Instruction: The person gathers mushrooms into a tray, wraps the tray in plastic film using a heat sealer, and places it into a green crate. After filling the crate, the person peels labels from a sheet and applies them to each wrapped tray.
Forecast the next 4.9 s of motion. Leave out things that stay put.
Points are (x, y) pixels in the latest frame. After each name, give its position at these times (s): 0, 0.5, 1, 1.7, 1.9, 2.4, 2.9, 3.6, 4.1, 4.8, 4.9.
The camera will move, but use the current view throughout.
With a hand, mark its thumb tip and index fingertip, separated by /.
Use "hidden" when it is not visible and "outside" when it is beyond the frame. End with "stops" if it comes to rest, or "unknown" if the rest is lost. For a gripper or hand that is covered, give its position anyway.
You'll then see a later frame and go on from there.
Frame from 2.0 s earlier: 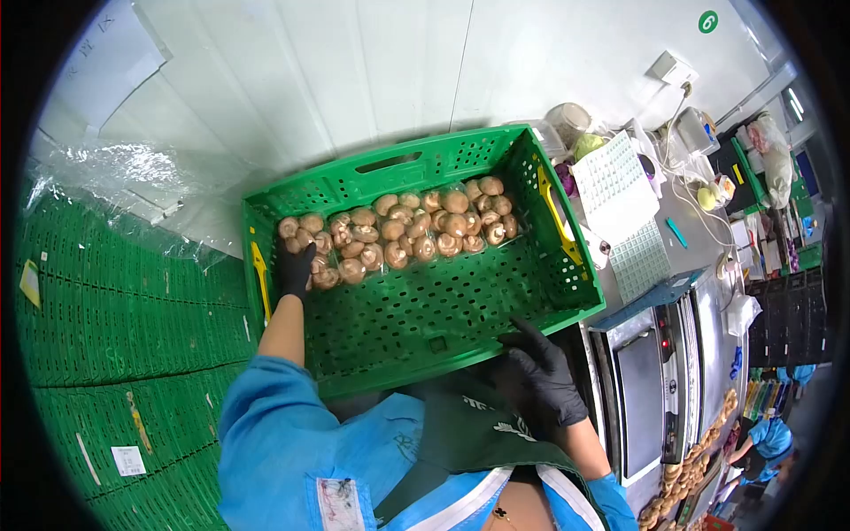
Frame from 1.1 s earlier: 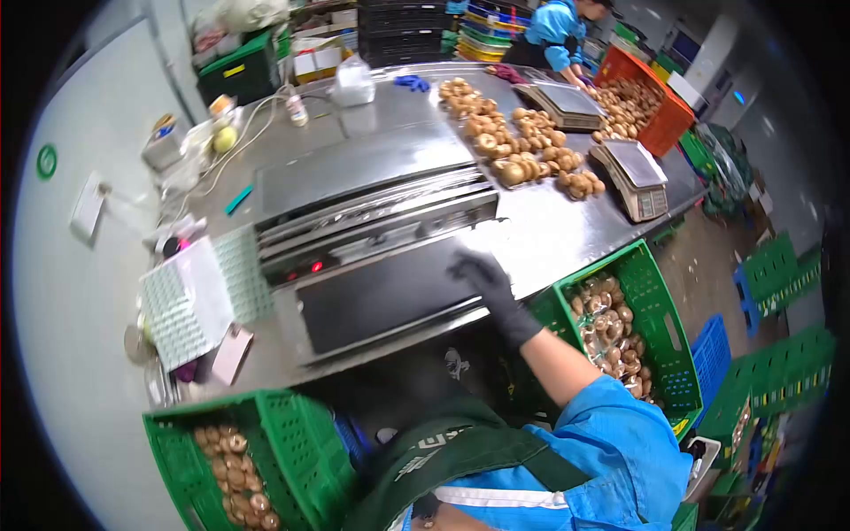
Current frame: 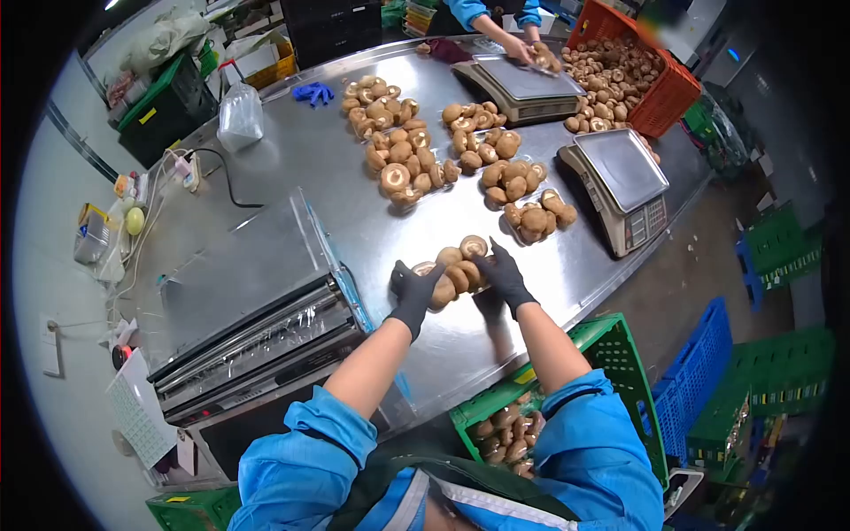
clear tray of mushrooms: (449, 272) (286, 240) (203, 306) (203, 306) (204, 308) (202, 364) (290, 432) (310, 518) (261, 526) (240, 495) (235, 502)
clear plastic wrapping film: (259, 345) (259, 345) (259, 333) (200, 253) (239, 287) (243, 343) (250, 347) stops
left hand: (451, 271)/(401, 249) (279, 260)/(230, 218) (160, 370)/(156, 344) (110, 270)/(114, 256) (169, 296)/(170, 285) (166, 368)/(173, 364) (229, 442)/(234, 439) (297, 512)/(299, 503) outside/(240, 524) (256, 511)/(240, 500) (250, 522)/(240, 511)
right hand: (475, 250)/(491, 234) (307, 248)/(328, 197) (307, 314)/(290, 297) (177, 178)/(175, 175) (214, 261)/(213, 253) (212, 321)/(225, 320) (339, 417)/(343, 409) outside outside/(237, 495) (222, 501)/(217, 484) (242, 483)/(238, 466)

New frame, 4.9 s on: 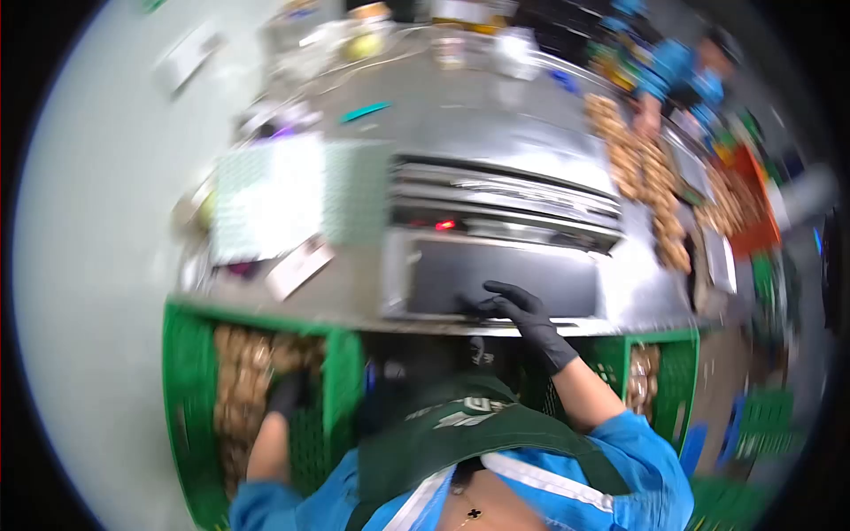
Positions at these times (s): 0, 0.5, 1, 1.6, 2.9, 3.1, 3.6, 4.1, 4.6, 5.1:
clear tray of mushrooms: (673, 252) (675, 252) (655, 254) (658, 191) (561, 138) (528, 159) (541, 180) (515, 278) (495, 355) (538, 396)
clear plastic wrapping film: (505, 192) (505, 192) (505, 192) (505, 192) (547, 121) (517, 154) (533, 183) (510, 205) stops
left hand: (307, 386)/(301, 368) (556, 291)/(555, 282) (656, 266)/(652, 255) (662, 188)/(646, 158) (496, 43)/(503, 46) (500, 113)/(499, 108) (517, 143)/(519, 143) (482, 255)/(480, 258) (477, 357)/(475, 348) (585, 376)/(591, 354)
right hand: (501, 301)/(493, 285) (681, 244)/(685, 245) (673, 246)/(678, 248) (677, 199)/(684, 194) (643, 104)/(635, 98) (576, 127)/(567, 123) (602, 157)/(590, 160) (581, 258)/(573, 270) (542, 332)/(534, 335) (547, 383)/(530, 389)

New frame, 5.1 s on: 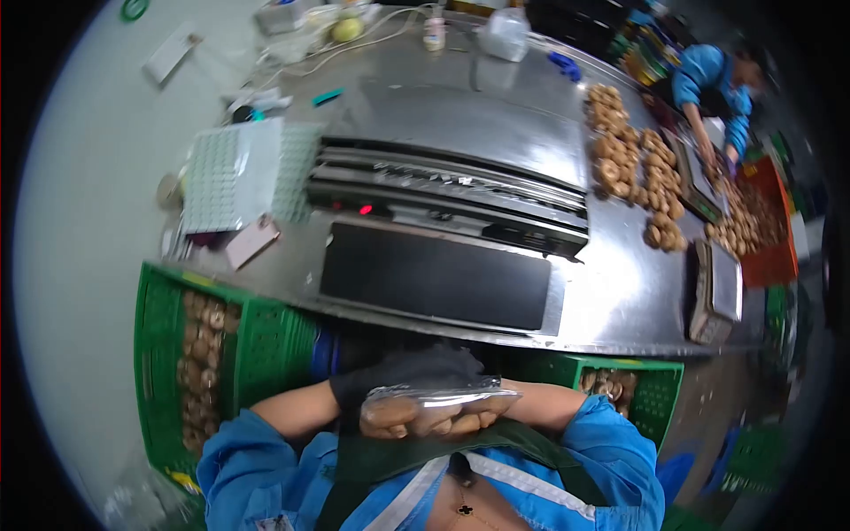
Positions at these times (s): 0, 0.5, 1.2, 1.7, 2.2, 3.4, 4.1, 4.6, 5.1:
clear tray of mushrooms: (436, 408) (236, 333) (236, 364) stops
clear tray of mushrooms: (616, 178) (616, 178) (616, 178) (616, 178) (619, 197) (623, 276) (485, 128) stops
clear plastic wrapping film: (452, 183) (452, 183) (452, 183) (452, 183) (452, 183) (452, 183) (452, 183) (474, 186) (488, 88)
left hand: (446, 403)/(468, 379) (183, 379)/(200, 351) (232, 387)/(230, 381) (512, 280)/(515, 266) (531, 264)/(530, 263) (630, 272)/(617, 236) (465, 110)/(445, 87) (388, 161)/(415, 159) (429, 36)/(435, 34)
right hand: (420, 398)/(404, 398) (237, 383)/(221, 317) (403, 308)/(406, 289) (636, 189)/(646, 186) (621, 191)/(631, 181) (645, 276)/(653, 268) (534, 92)/(526, 95) (561, 205)/(542, 185) (568, 66)/(559, 62)

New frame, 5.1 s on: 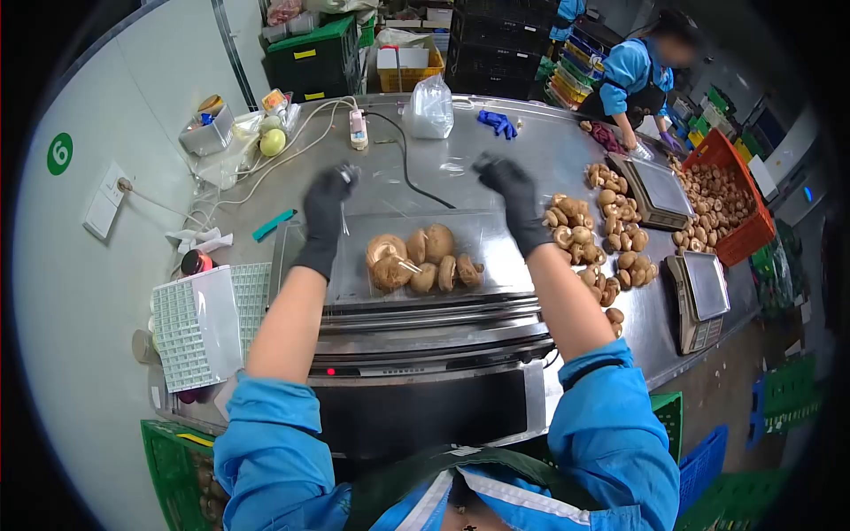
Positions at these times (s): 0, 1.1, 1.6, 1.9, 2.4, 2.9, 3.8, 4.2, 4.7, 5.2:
clear tray of mushrooms: (422, 262) (439, 400) (432, 468) (447, 508) (367, 526) outside hidden hidden hidden hidden
clear tray of mushrooms: (604, 323) (604, 323) (604, 323) (604, 323) (604, 323) (604, 323) (604, 323) (604, 323) (617, 333) (430, 266)
clear plastic wrapping film: (418, 212) (410, 322) stops
left hand: (341, 182)/(347, 173) (375, 396)/(380, 405) (379, 469)/(385, 460) (441, 492)/(454, 478) outside outside (244, 493)/(249, 486) (588, 369)/(576, 340) (609, 362)/(607, 307) (408, 286)/(398, 241)
right hand: (498, 174)/(487, 168) (495, 372)/(489, 388) (474, 454)/(466, 458) (448, 496)/(439, 504) (408, 512)/(396, 470) (278, 525)/(260, 496) (533, 428)/(540, 408) (629, 313)/(638, 306) (630, 332)/(647, 323) (447, 276)/(484, 239)

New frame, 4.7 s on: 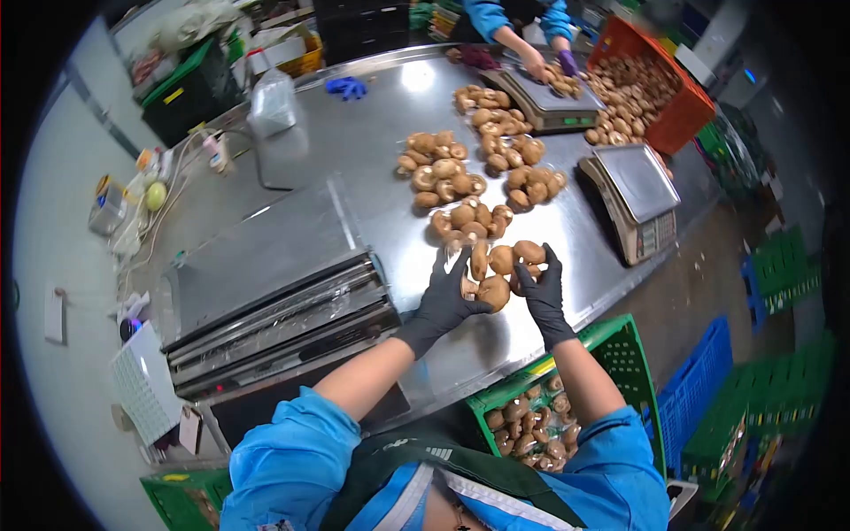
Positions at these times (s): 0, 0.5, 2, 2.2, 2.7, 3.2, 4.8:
clear tray of mushrooms: (497, 272) (238, 272) (236, 314) (232, 357) (300, 411) (308, 489) outside
clear plastic wrapping film: (279, 325) (279, 325) (271, 300) (273, 337) (272, 318) stops
left hand: (490, 311)/(465, 246) (224, 298)/(215, 258) (190, 306)/(199, 293) (192, 355)/(200, 348) (236, 421)/(245, 422) (306, 481)/(315, 473) outside
right hand: (513, 266)/(544, 247) (246, 278)/(277, 226) (275, 266)/(282, 260) (266, 296)/(276, 307) (373, 391)/(377, 393) (314, 476)/(305, 488) (286, 461)/(282, 435)

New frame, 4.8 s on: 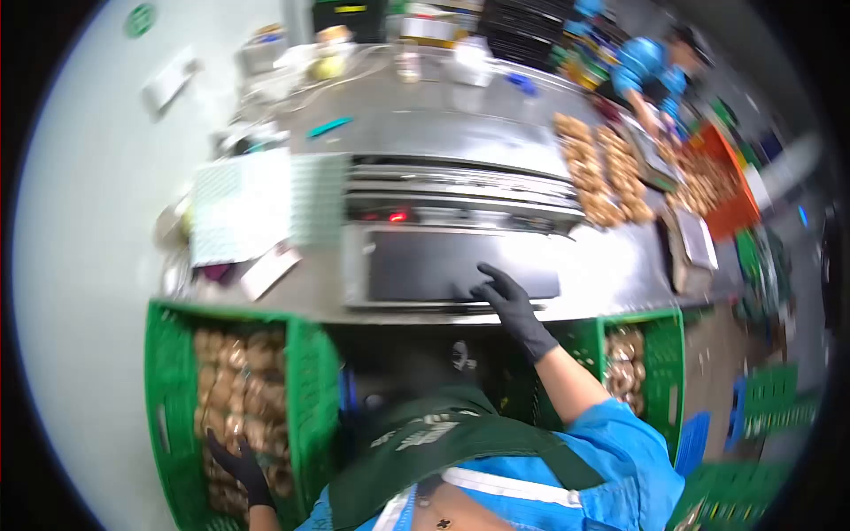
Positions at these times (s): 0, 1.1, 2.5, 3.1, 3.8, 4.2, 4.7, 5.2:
clear tray of mushrooms: (602, 210) (612, 235) (494, 139) (498, 141) (503, 227) (494, 266) (502, 331) (473, 347)
clear plastic wrapping film: (458, 183) (458, 183) (477, 193) (481, 154) (488, 237) (464, 194) stops
left hand: (233, 438)/(210, 429) (609, 230)/(598, 207) (418, 179)/(437, 173) (453, 121)/(455, 117) (453, 203)/(454, 212) (419, 249)/(426, 259) (477, 337)/(483, 350) (447, 343)/(436, 322)
right hand: (480, 289)/(481, 267) (625, 224)/(640, 220) (560, 194)/(550, 182) (526, 135)/(521, 125) (548, 206)/(537, 218) (559, 271)/(553, 279) (520, 310)/(506, 307) (498, 347)/(476, 301)

